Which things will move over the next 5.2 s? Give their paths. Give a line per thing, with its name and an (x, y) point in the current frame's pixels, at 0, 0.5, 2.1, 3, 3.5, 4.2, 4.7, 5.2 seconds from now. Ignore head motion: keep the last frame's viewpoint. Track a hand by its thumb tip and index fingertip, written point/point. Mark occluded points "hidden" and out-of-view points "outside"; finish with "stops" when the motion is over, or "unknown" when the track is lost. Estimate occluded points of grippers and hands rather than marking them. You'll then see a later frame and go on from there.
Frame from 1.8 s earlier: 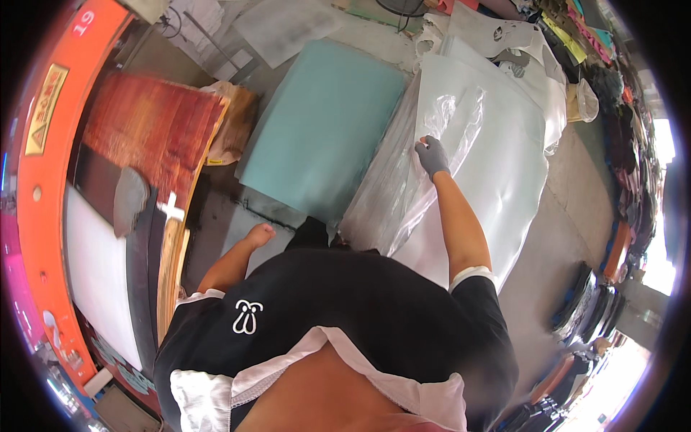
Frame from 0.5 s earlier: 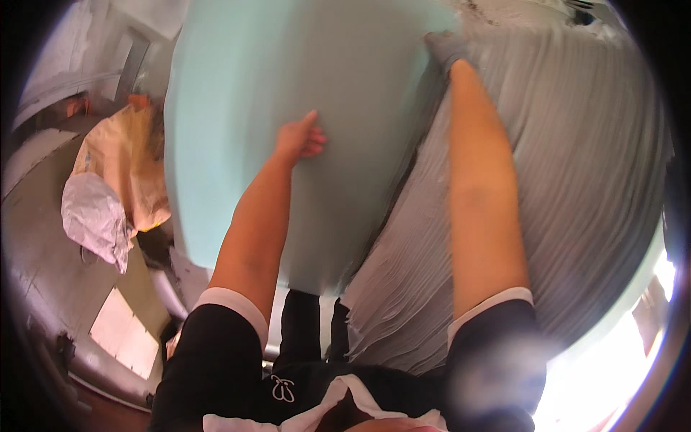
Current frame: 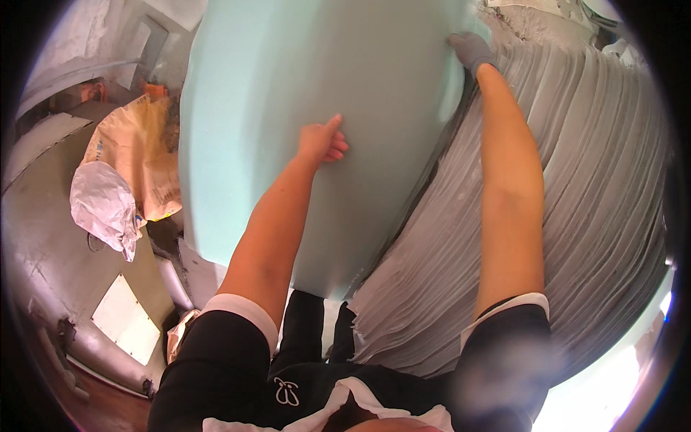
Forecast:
large teal sheet: (324, 130) (312, 103) hidden hidden hidden (153, 428) (146, 397) (123, 400)
left hand: (341, 116)/(340, 138) (300, 111)/(316, 113) unknown
right hand: (439, 42)/(445, 42) (316, 176)/(319, 173) unknown

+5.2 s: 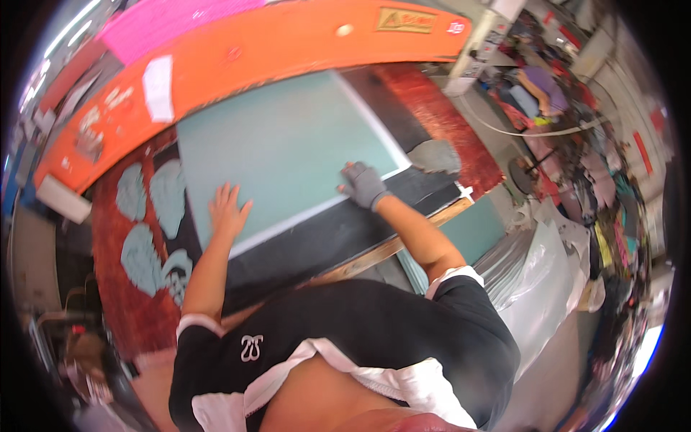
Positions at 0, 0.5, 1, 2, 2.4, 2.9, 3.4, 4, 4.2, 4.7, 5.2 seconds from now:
large teal sheet: (283, 149) (278, 163) (286, 172) (280, 179) (284, 182) (288, 190) (288, 173) (274, 164) stops
white cutting board: (302, 216) (302, 216) (302, 216) (317, 247) (314, 242) (318, 246) (325, 233) stops
left hand: (249, 205)/(235, 187) (215, 217)/(195, 207) (218, 227)/(201, 222) (231, 260)/(209, 254) (233, 269)/(215, 258) (232, 277)/(214, 265) (277, 246)/(265, 223) (324, 232)/(312, 208) stops
right hand: (341, 188)/(345, 172) (350, 172)/(354, 157) (374, 125)/(386, 128) (388, 152)/(400, 142) (387, 183)/(392, 166) (388, 188)/(394, 172) (388, 185)/(394, 170) (415, 150)/(428, 150) (421, 151)/(433, 150) (423, 151)/(435, 148) (442, 154)/(444, 155)

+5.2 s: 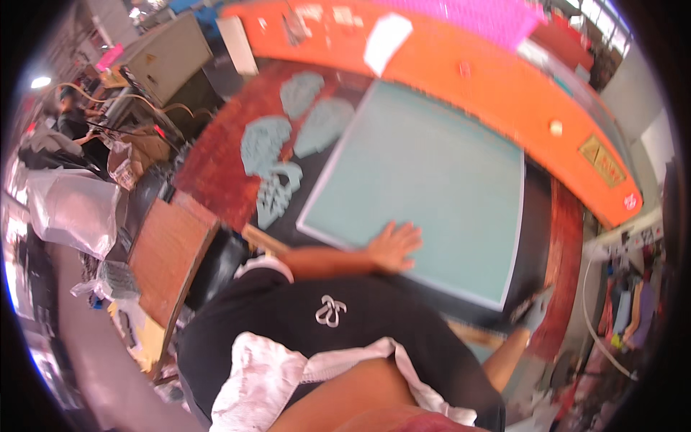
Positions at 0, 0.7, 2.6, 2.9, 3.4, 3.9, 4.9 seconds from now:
large teal sheet: (426, 189) (426, 189) (426, 189) (426, 189) (426, 189) (426, 189) (425, 175)
gray metal cutting die: (531, 306) (406, 207) (352, 155) (352, 153) (358, 155) (350, 147) (352, 147)
white cutting board: (405, 273) (405, 273) (405, 273) (405, 273) (405, 273) (405, 273) (417, 210)
red and black sliding press table: (410, 294) (410, 294) (410, 294) (410, 294) (410, 294) (410, 294) (388, 217)
left hand: (410, 264)/(418, 241) (326, 223)/(333, 209) (363, 118)/(372, 123) (364, 118)/(373, 121) (370, 126)/(373, 129) (361, 110)/(369, 111) (315, 205)/(306, 204)
right hand: (537, 295)/(537, 298) (414, 208)/(429, 193) (338, 209)/(363, 176) (339, 210)/(364, 177) (342, 207)/(365, 175) (346, 209)/(372, 178) (412, 235)/(417, 239)

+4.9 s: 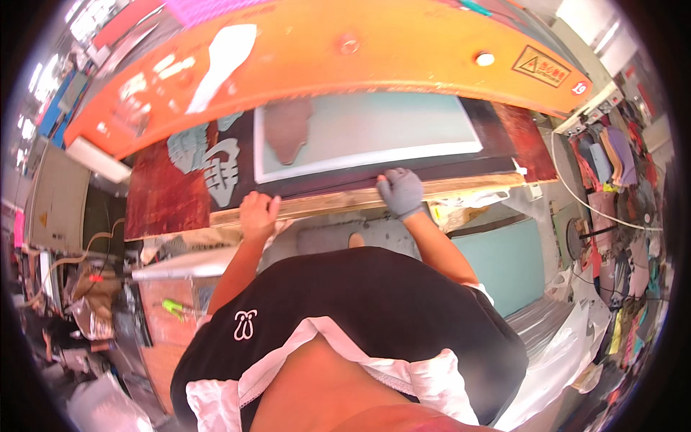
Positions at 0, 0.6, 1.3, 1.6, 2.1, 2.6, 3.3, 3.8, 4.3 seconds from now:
large teal sheet: (362, 124) (367, 149) (374, 177) (339, 198) (329, 216) stops
gray metal cutting die: (287, 127) hidden hidden (265, 198) (257, 260) (257, 256) (289, 247) (306, 243) (302, 245)
white cutting board: (373, 157) (354, 170) (333, 186) (341, 222) (343, 283) stops
red and black sliding press table: (345, 184) (367, 169) (316, 196) (323, 250) (298, 324) stops
left hand: (278, 202)/(269, 207) (246, 193)/(241, 199) (227, 193)/(218, 197) (240, 244)/(233, 248) (255, 328)/(251, 331) (249, 303)/(244, 295) (254, 298)/(251, 289) stops
right hand: (381, 180)/(388, 181) (433, 137)/(435, 136) (370, 195)/(375, 198) (381, 228)/(388, 235) (399, 304)/(404, 308) (251, 273)/(273, 239) (282, 248)/(300, 222) (295, 260)/(317, 229) (295, 259)/(313, 232)

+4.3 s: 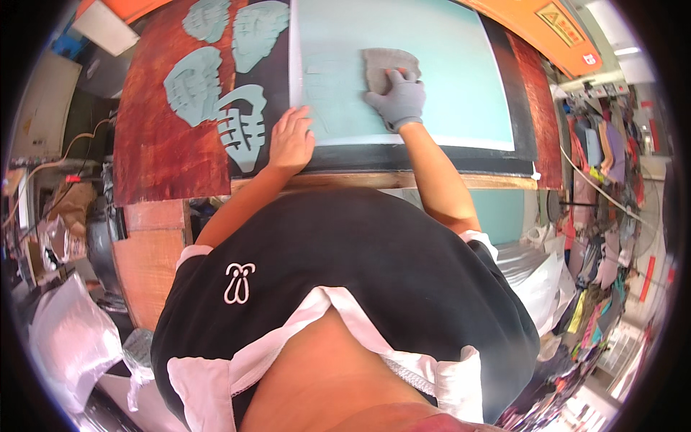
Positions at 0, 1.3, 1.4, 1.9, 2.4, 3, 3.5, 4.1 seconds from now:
gray metal cutting die: (389, 78) (403, 67) (403, 67) (403, 67) (403, 67) (396, 74) hidden hidden
white cutting board: (394, 139) (394, 139) (394, 139) (394, 139) (394, 139) (411, 93) (409, 164) (400, 242)
red and black sliding press table: (367, 162) (370, 153) (367, 153) (371, 153) (378, 147) (393, 120) (390, 105) (365, 92)
left hand: (308, 134)/(308, 122) (306, 130)/(304, 112) (310, 150)/(309, 130) (316, 166)/(312, 163) (315, 154)/(308, 157) (318, 129)/(306, 132) (283, 109)/(278, 114) (292, 93)/(283, 100)
right hand: (368, 96)/(390, 74) (392, 153)/(396, 154) (392, 152)/(397, 152) (438, 160)/(442, 162) (441, 146)/(446, 152) (446, 115)/(446, 121) (497, 85)/(493, 84) (439, 99)/(441, 102)

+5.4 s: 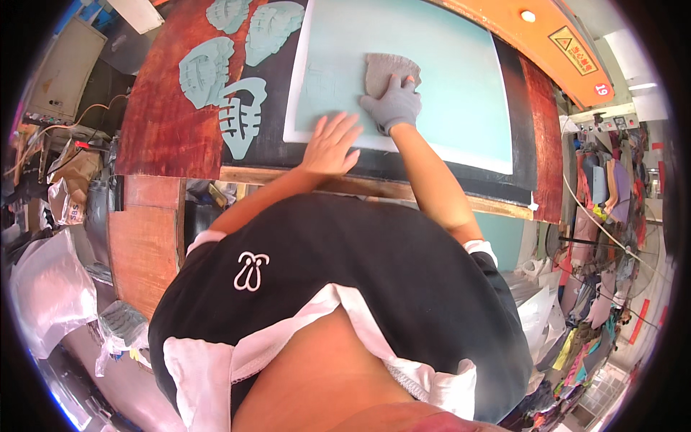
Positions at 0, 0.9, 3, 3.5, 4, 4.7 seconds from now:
large teal sheet: (405, 76) (405, 76) hidden hidden (417, 112) (410, 162)
gray metal cutting die: (390, 83) (439, 93) hidden hidden (437, 115) (441, 192)
white cutting board: (389, 145) (389, 145) (389, 145) (389, 145) (405, 135) (418, 258)
red and black sliding press table: (373, 171) (373, 171) (404, 113) (383, 112) (390, 162) (392, 260)
left hand: (351, 153)/(356, 133) (347, 150)/(359, 130) (324, 105)/(314, 109) (302, 97)/(287, 99) (312, 147)/(297, 153) (342, 264)/(337, 267)
right hand: (364, 100)/(398, 80) (418, 108)/(446, 92) (502, 112)/(498, 110) (440, 127)/(441, 131) (445, 169)/(445, 170) (445, 226)/(467, 213)

